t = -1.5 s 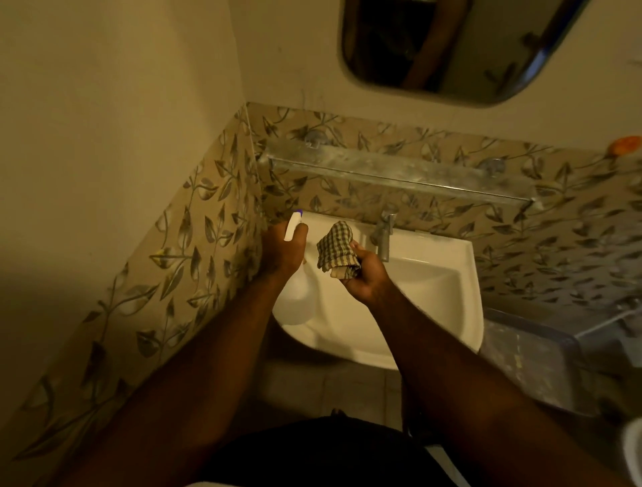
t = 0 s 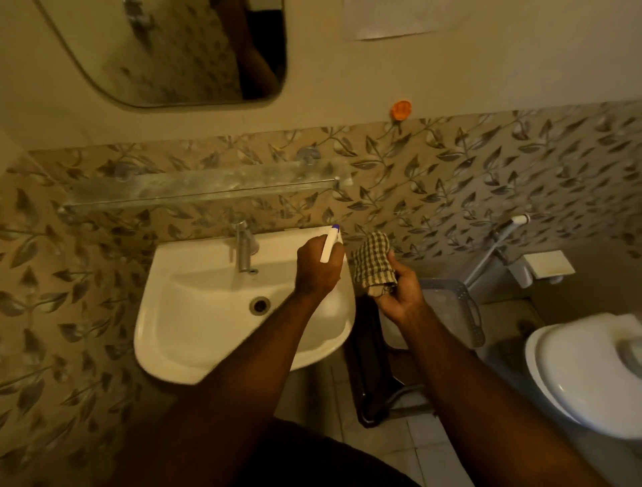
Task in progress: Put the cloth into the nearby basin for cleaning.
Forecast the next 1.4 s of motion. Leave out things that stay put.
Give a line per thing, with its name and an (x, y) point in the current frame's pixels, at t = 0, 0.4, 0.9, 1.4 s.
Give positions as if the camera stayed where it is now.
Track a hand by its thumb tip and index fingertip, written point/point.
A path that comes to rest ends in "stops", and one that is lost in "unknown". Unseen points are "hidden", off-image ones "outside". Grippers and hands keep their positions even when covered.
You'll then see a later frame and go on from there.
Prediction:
white spray bottle with blue nozzle: (327, 269) (392, 267) (420, 282) (416, 291)
checkered cloth: (374, 263) (436, 275) (449, 310) (446, 311)
left hand: (337, 245)/(339, 256) (408, 237)/(404, 248) (433, 271)/(425, 271) (428, 286)/(419, 281)
right hand: (385, 253)/(368, 249) (444, 270)/(433, 263) (453, 306)/(446, 299) (439, 313)/(446, 312)

